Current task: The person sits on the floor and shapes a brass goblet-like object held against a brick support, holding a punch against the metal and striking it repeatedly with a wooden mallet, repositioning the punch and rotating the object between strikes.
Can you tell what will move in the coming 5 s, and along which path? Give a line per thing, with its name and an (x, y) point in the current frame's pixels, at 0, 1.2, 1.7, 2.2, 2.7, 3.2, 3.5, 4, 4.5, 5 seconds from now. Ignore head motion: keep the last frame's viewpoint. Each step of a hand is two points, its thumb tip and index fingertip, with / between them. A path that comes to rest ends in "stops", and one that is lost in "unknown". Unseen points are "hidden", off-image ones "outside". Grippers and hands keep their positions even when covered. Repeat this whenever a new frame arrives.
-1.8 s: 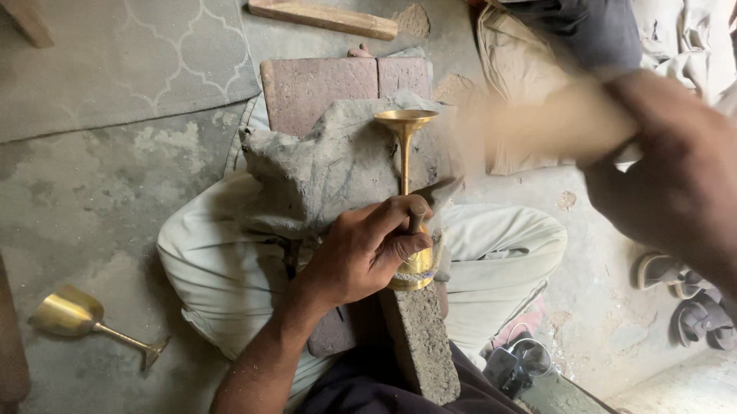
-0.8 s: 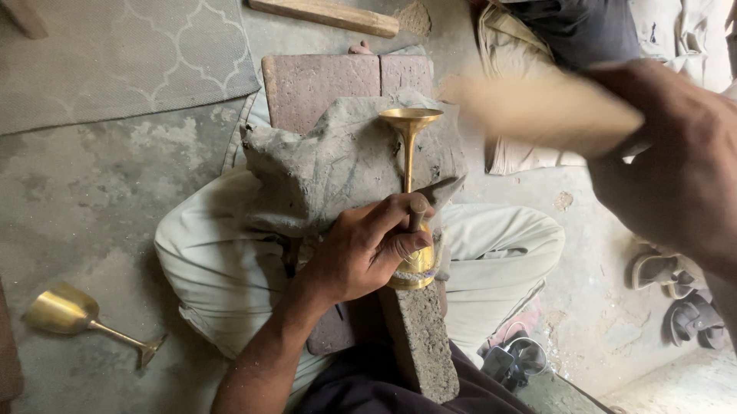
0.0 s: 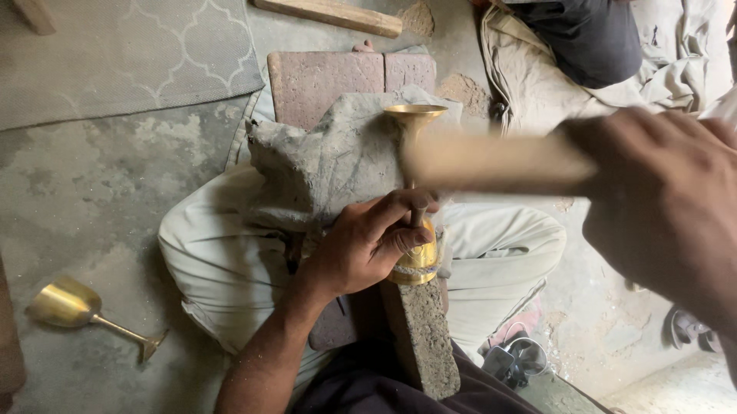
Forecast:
wooden mallet stick: (512, 164) (656, 189) (610, 88) (565, 95) (527, 145) (576, 113) (532, 157) (576, 127) (565, 169) (536, 173)
metal punch: (416, 219) (434, 195) (443, 193) (442, 191) (440, 196) (441, 195) (439, 201) (445, 198) (444, 204) (442, 210)
left hand: (429, 240)/(430, 209) (452, 225)/(429, 196) (457, 222)/(443, 184) (455, 218)/(441, 183) (450, 222)/(433, 194) (449, 223)/(437, 194) (449, 226)/(436, 201) (449, 228)/(439, 197) (447, 232)/(444, 194) (444, 233)/(443, 202)
right hand: (603, 165)/(582, 125) (591, 246)/(626, 198) (608, 160)/(622, 108) (619, 134)/(596, 104) (605, 144)/(594, 111) (613, 146)/(591, 115) (608, 148)/(587, 124) (608, 165)/(597, 135) (606, 166)/(599, 149) (599, 170)/(582, 147)

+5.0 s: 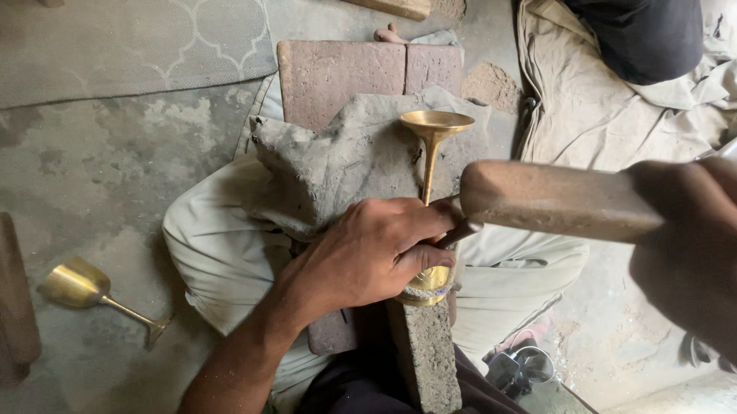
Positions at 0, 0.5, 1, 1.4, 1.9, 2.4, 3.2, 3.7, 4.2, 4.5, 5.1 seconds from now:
wooden mallet stick: (564, 201) (625, 118) (552, 180) (676, 103) (692, 115) (684, 107) (733, 108) (641, 242) (607, 278) (620, 222) (603, 172)
metal punch: (451, 237) (440, 230) (440, 232) (440, 232) (438, 231) (435, 234) (441, 234) (394, 233) (469, 217) (491, 222) (473, 223)
left hand: (452, 263)/(453, 228) (447, 258)/(444, 222) (449, 260)/(438, 230) (443, 265)/(439, 233) (444, 261)/(435, 230) (439, 262)/(437, 230) (445, 263)/(443, 226) (424, 253)/(412, 235) (477, 250)/(460, 211) (486, 251)/(478, 210) (481, 251)/(469, 215)
right hand: (641, 206)/(623, 178) (641, 173)/(616, 137) (633, 164)/(608, 138) (607, 166)/(603, 133) (604, 167)/(600, 138) (632, 163)/(630, 121) (662, 165)/(641, 138) (654, 258)/(675, 238) (568, 302)/(591, 284) (587, 276)/(619, 238) (676, 203)/(662, 169)

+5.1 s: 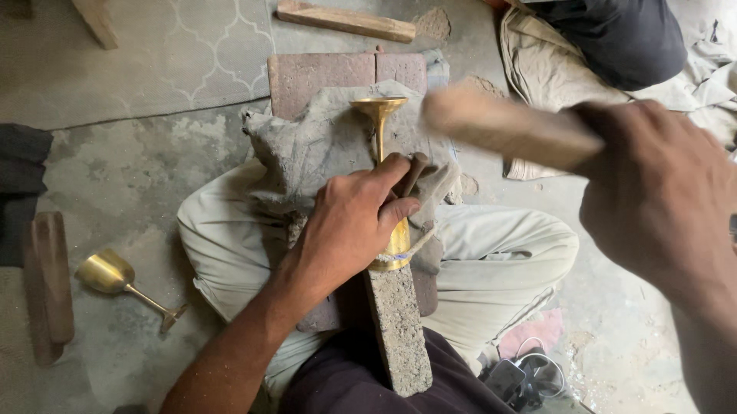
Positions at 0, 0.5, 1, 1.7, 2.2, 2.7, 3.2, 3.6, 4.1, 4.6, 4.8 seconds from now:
wooden mallet stick: (524, 130) (506, 145) (512, 132) (601, 73) (588, 58) (586, 88) (493, 151) (557, 72) (573, 79) (548, 76) (491, 128)
metal punch: (410, 179) (406, 186) (401, 183) (396, 186) (395, 190) (384, 191) (389, 205) (383, 201) stops
left hand: (420, 204)/(406, 172) (415, 207)/(396, 177) (412, 206)/(396, 180) (407, 209)/(394, 181) (404, 211)/(394, 184) (401, 210)/(389, 179) (404, 221)/(390, 194) (397, 220)/(385, 191) stops
right hand: (587, 150)/(572, 122) (590, 147)/(582, 101) (607, 140)/(584, 96) (559, 137)/(587, 76) (590, 106)/(567, 76) (585, 149)/(576, 119) (565, 142)/(567, 93) (546, 106)/(516, 82) (533, 117)/(543, 72) (545, 128)/(518, 81) (540, 129)/(516, 90)

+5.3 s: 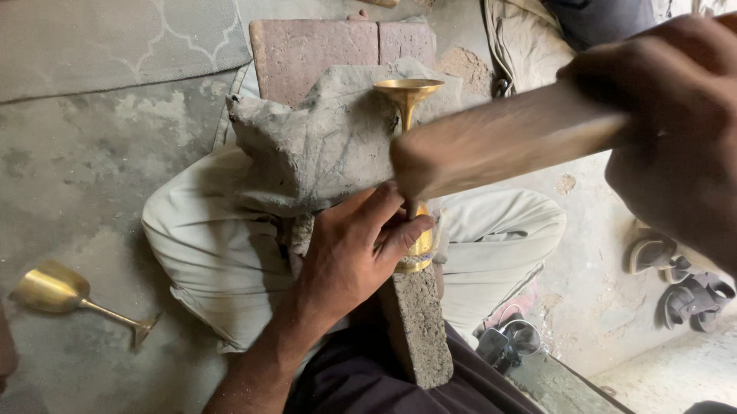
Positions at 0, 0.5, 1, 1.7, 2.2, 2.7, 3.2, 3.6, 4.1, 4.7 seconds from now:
wooden mallet stick: (518, 138) (538, 133) (619, 149) (641, 239) (635, 302) (587, 298) (677, 289) (665, 310) (657, 315) (668, 308)
metal punch: (412, 209) (412, 210) (360, 178) (487, 215) (494, 246) (489, 256) (494, 232) (490, 248) (482, 258) (487, 240)
left hand: (429, 228)/(419, 195) (431, 228)/(420, 199) (388, 192)/(373, 183) (449, 209)/(491, 203) (477, 238)/(489, 247) (471, 245)/(468, 252) (458, 213)/(515, 223) (466, 236)/(479, 245) (454, 242)/(465, 254) (460, 226)/(485, 236)
right hand: (602, 101)/(574, 83) (623, 116)/(604, 96) (589, 224)/(616, 196) (561, 269)/(597, 250) (529, 285)/(558, 279) (552, 288)/(567, 289) (561, 282)/(570, 288) (576, 273)/(585, 278) (588, 289)/(601, 289) (616, 283)/(645, 267)

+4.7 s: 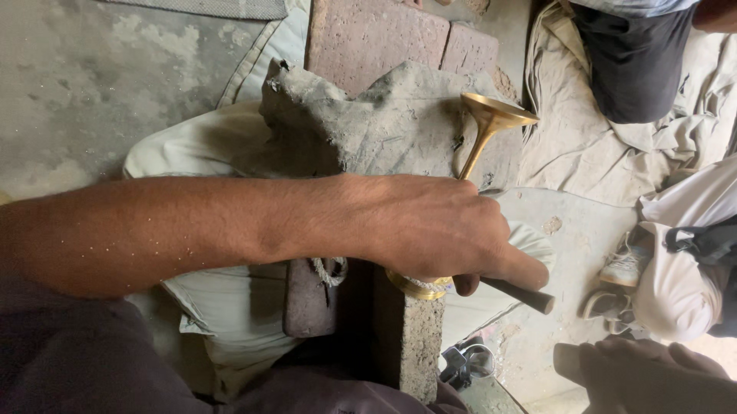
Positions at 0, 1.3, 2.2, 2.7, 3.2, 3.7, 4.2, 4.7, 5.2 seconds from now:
wooden mallet stick: (645, 382) (691, 366) (567, 297) (500, 291) (502, 217) (474, 202) (582, 185) (535, 189) (567, 153)
metal punch: (516, 292) (509, 301) (227, 217) (252, 299) (372, 277) (336, 267) (394, 226) (389, 234) (407, 236)
brass goblet: (458, 186) (458, 186) (458, 186) (458, 186) (440, 221) (450, 235) (463, 223) stops
left hand: (490, 270)/(514, 287) (476, 271)/(502, 286) (284, 227)/(260, 200) (292, 310)/(265, 279) (384, 303)/(373, 272) (368, 275)/(353, 260) (427, 237)/(401, 211) (422, 244)/(397, 227) (438, 249)/(418, 231)
right hand: (602, 347)/(632, 337) (607, 329)/(645, 319) (523, 305)/(541, 304) (476, 299)/(496, 297) (454, 260)/(467, 205) (437, 279)/(469, 234) (550, 258)/(604, 207) (641, 163)/(657, 108) (688, 162)/(709, 112)

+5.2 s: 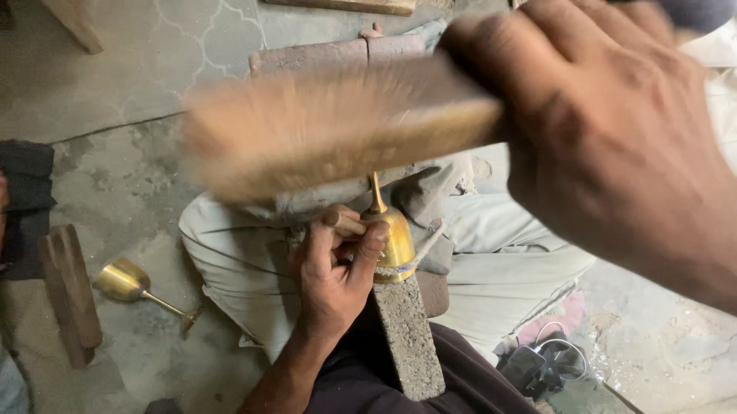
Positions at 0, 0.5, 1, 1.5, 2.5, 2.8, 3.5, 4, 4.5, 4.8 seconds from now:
wooden mallet stick: (357, 124) (445, 126) (569, 168) (509, 128) (351, 133) (378, 163) (502, 33) (551, 176) (600, 183) (576, 124)
metal punch: (350, 227) (376, 237) (322, 209) (353, 201) (338, 217) (342, 250) (356, 208) (439, 211) (407, 207) (369, 206)
left hand: (380, 232)/(363, 220) (401, 241)/(383, 231) (347, 217)/(318, 190) (375, 216)/(359, 189) (365, 223)/(347, 226) (371, 236)/(350, 224) (384, 218)/(364, 205) (428, 235)/(430, 204) (416, 225)/(409, 208) (394, 220)/(373, 200)
right hand: (481, 94)/(447, 51) (550, 122)/(525, 72) (610, 177)/(610, 148) (566, 135)/(574, 99) (437, 63)/(400, 47) (436, 76)/(386, 73) (541, 73)/(492, 37) (597, 168)/(605, 129) (614, 195)/(621, 164) (612, 158)/(637, 115)

